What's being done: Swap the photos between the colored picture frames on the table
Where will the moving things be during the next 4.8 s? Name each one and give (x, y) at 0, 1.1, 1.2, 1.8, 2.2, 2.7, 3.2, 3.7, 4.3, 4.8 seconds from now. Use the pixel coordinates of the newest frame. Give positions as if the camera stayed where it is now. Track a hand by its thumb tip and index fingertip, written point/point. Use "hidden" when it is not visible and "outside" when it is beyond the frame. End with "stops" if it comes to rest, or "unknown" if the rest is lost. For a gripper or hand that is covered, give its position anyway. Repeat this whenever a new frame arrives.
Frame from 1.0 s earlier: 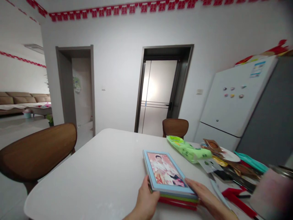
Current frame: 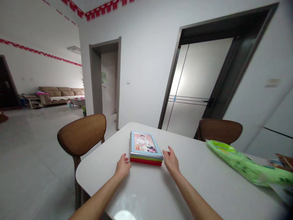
light blue picture frame: (145, 145) (145, 145) (145, 145) (146, 160) (159, 210) (150, 211) (149, 211) (148, 211) (146, 208) (148, 207)
brown backing board with stand: hidden hidden hidden hidden outside (147, 215) (144, 212) (142, 210) stops
pink portrait photo with cream backing paper: (145, 144) (145, 144) (145, 144) (148, 157) hidden hidden hidden hidden hidden hidden
left hand: (130, 154)/(129, 152) (127, 141)/(138, 161) (127, 143)/(137, 163) (141, 162)/(141, 159) outside outside (136, 211)/(135, 187) (129, 211)/(132, 186) (129, 211)/(133, 185) (130, 207)/(133, 183)

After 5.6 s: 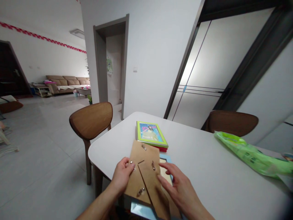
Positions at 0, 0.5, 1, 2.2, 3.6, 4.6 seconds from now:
light blue picture frame: (156, 187) (158, 183) (160, 185) stops
brown backing board with stand: (145, 173) (118, 170) (116, 168) (116, 168) (116, 168) (147, 173)
pink portrait photo with cream backing paper: hidden (159, 184) (160, 184) (136, 175) (163, 184) (168, 170)
left hand: (135, 163)/(135, 165) (111, 164)/(109, 154) (178, 219)/(176, 182) (131, 197)/(131, 176) (154, 208)/(155, 191) (136, 196)/(138, 173)
right hand: (162, 177)/(159, 166) (177, 177)/(177, 165) (175, 172)/(178, 159) (152, 174)/(154, 162) (171, 176)/(170, 165) (160, 199)/(154, 183)

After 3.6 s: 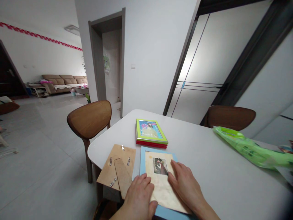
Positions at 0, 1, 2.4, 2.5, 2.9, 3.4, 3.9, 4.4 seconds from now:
brown backing board with stand: (118, 167) (148, 172) (165, 177) (166, 177) (164, 175) (160, 173) (158, 173) (159, 176)
pink portrait photo with cream backing paper: (163, 180) (169, 166) hidden hidden hidden hidden hidden hidden
left hand: (156, 205)/(157, 187) (137, 193)/(138, 171) outside/(158, 192) outside/(160, 191) outside/(159, 195) outside/(157, 198) outside/(156, 199) outside/(153, 201)
right hand: (172, 172)/(170, 162) (161, 195)/(155, 180) (166, 181)/(160, 171) (159, 180)/(152, 171) (156, 180)/(149, 170) (154, 178)/(149, 170) (151, 180)/(144, 178) (152, 177)/(146, 174)

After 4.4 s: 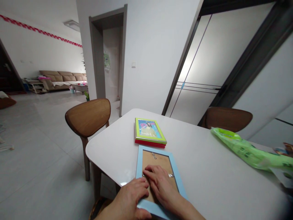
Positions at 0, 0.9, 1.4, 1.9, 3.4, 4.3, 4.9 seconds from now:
light blue picture frame: (158, 177) (157, 180) (156, 177) (158, 179) (223, 183) (217, 182) (217, 182)
lime green picture frame: (149, 130) (149, 130) (149, 130) (149, 130) (149, 130) (148, 129) (166, 152)
left hand: outside/(151, 200) (148, 219)/(147, 202) (146, 218)/(146, 200) (146, 219)/(145, 202) (202, 200)/(201, 188) (145, 143)/(144, 142) (155, 174)/(158, 160)
right hand: (150, 176)/(144, 173) (154, 154)/(154, 157) (165, 209)/(155, 206) (148, 181)/(141, 179) (238, 183)/(231, 177) (153, 143)/(151, 138) (180, 153)/(175, 144)

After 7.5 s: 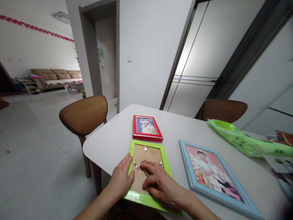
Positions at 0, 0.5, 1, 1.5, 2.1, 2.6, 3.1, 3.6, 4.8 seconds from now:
lime green picture frame: (149, 173) (149, 172) (148, 172) (148, 171) (152, 178) (153, 175) (153, 173) (156, 173) (154, 175)
brown backing board with stand: (148, 172) (148, 172) (146, 172) (146, 172) (143, 169) (131, 163) (109, 158) (101, 161) (101, 161)
yellow-dress photo with cream backing paper: hidden hidden hidden hidden hidden (154, 171) (154, 171) (155, 166) (130, 161)
left hand: (131, 171)/(134, 157) (130, 171)/(134, 157) (130, 171)/(132, 156) (131, 172)/(132, 157) (134, 158)/(135, 158) (123, 153)/(126, 156) (103, 154)/(102, 149) (171, 198)/(173, 171) (122, 158)/(123, 154)
right hand: (154, 191)/(144, 192) (146, 186)/(144, 187) (145, 150)/(143, 149) (151, 176)/(149, 164) (152, 167)/(149, 157) (160, 173)/(154, 173) (169, 164)/(168, 151) (171, 157)/(173, 145) (145, 164)/(141, 156)

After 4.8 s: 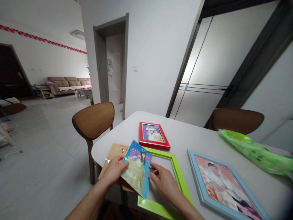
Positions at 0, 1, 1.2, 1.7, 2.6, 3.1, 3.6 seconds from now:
yellow-dress photo with cream backing paper: (137, 168) (147, 163) (149, 159) (149, 159) (177, 177) (164, 178) (163, 178)
left hand: (130, 164)/(130, 160) (139, 160)/(141, 155) (140, 160)/(141, 154) (143, 163)/(143, 158) (154, 181)/(153, 172) (154, 203)/(155, 183) (148, 203)/(151, 180)
right hand: (152, 172)/(148, 163) (162, 162)/(158, 154) (163, 163)/(159, 154) (162, 161)/(157, 153) (181, 161)/(179, 161) (171, 161)/(166, 156) (169, 163)/(171, 162)

